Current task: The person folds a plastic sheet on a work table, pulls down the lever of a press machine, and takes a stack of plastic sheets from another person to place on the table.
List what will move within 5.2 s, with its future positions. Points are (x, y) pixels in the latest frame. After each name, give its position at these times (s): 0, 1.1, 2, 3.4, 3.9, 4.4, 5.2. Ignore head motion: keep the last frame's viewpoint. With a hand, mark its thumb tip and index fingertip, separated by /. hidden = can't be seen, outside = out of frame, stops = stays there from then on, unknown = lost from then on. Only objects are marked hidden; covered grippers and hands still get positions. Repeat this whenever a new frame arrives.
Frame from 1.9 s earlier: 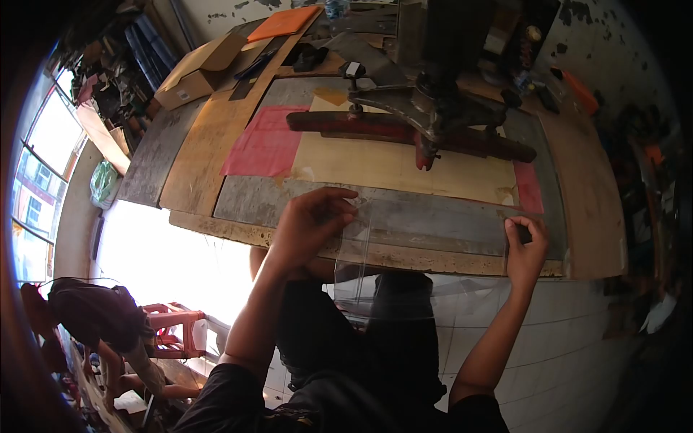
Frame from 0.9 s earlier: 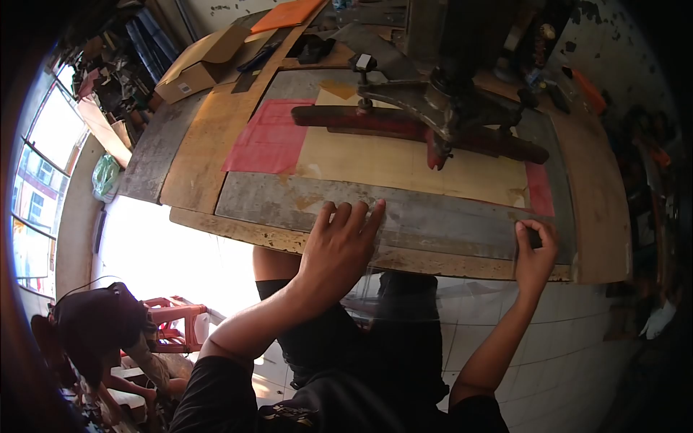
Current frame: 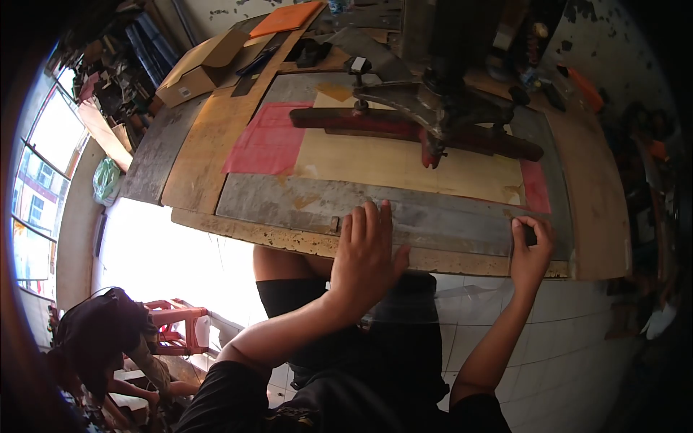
left hand: (403, 248)/(383, 203) (429, 257)/(389, 207) (419, 258)/(387, 206) (417, 257)/(400, 207) unknown
right hand: (517, 222)/(521, 223) (519, 227)/(524, 219) (481, 246)/(495, 217) (486, 242)/(494, 220) stops

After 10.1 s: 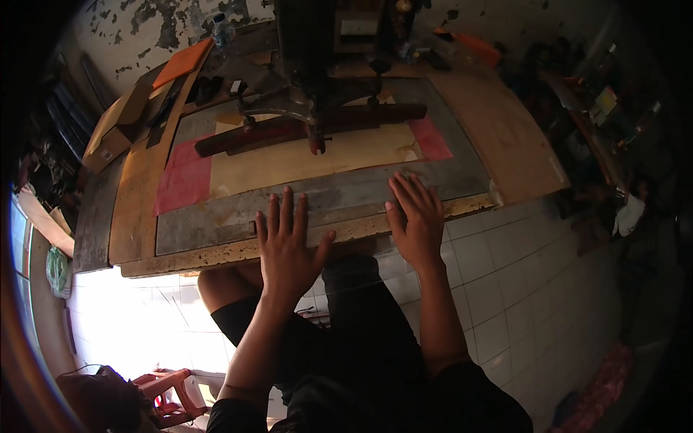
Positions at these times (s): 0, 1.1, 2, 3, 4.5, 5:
clear plastic sheet: (349, 240) (339, 236) (354, 216) stops
left hand: (328, 234)/(299, 197) (294, 217)/(280, 180) (291, 207)/(287, 189) (283, 200)/(275, 176) (269, 195)/(277, 188) (282, 201)/(280, 187)
right hand: (391, 204)/(395, 181) (391, 207)/(399, 175) (428, 172)/(433, 158) (436, 166)/(443, 152) (435, 167)/(440, 153) (432, 171)/(437, 158)

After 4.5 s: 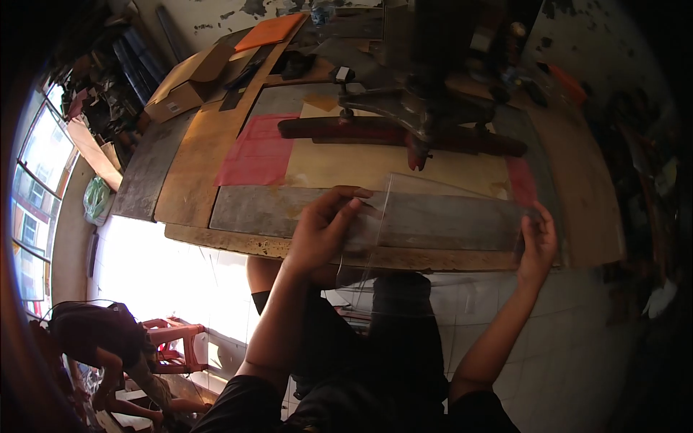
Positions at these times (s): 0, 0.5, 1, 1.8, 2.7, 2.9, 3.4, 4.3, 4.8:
left hand: (358, 204)/(367, 197) (373, 215)/(371, 197) (370, 213)/(370, 201) (367, 212)/(367, 199) (357, 203)/(357, 194) (358, 205)/(359, 195) (362, 206)/(363, 193) stops
right hand: (526, 217)/(533, 202) (522, 220)/(529, 206) (518, 222)/(525, 207) (517, 220)/(521, 206) (517, 222)/(521, 208) (517, 221)/(521, 208) (506, 222)/(509, 206) (506, 225)/(509, 213) (505, 225)/(507, 213)

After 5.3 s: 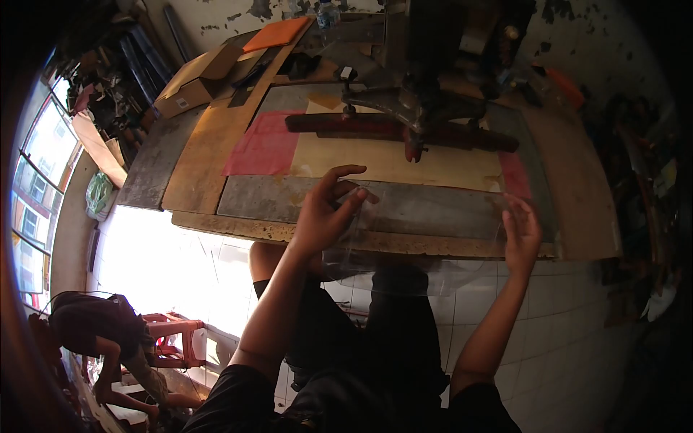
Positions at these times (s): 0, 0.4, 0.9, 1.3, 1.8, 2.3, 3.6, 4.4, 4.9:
clear plastic sheet: (422, 238) (413, 256) (393, 284) (386, 305) (394, 301) (401, 295) (416, 248) (393, 244) (397, 241)
left hand: (365, 193)/(361, 169) (378, 209)/(375, 177) (389, 264)/(395, 219) (391, 295)/(390, 247) (397, 296)/(397, 252) (402, 288)/(403, 251) (357, 200)/(353, 189) (343, 180)/(341, 171) (341, 179)/(340, 171)
right hand: (509, 210)/(510, 203) (491, 256)/(483, 246) (432, 269)/(458, 238) (429, 310)/(496, 292) (439, 307)/(523, 279) (438, 296)/(475, 281) (498, 209)/(495, 205) (479, 218)/(488, 199) (483, 219)/(491, 204)

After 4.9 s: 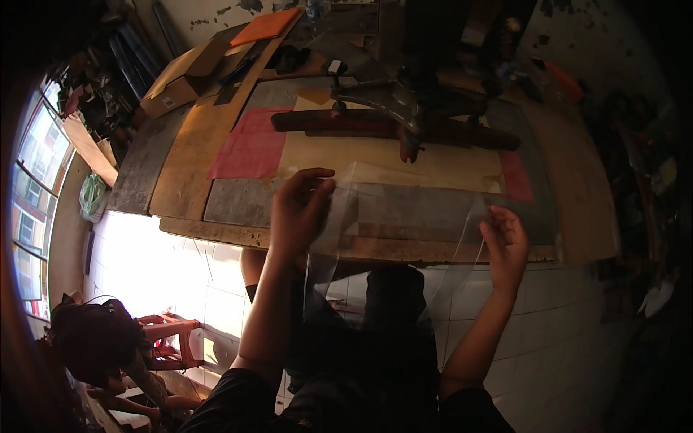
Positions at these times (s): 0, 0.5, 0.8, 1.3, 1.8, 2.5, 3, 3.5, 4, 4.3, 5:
left hand: (330, 183)/(330, 174) (332, 188)/(330, 179) (339, 203)/(334, 180) (345, 210)/(339, 186) (345, 209)/(340, 186) (337, 196)/(336, 195) (337, 199)/(339, 194) (339, 202)/(340, 199) stops

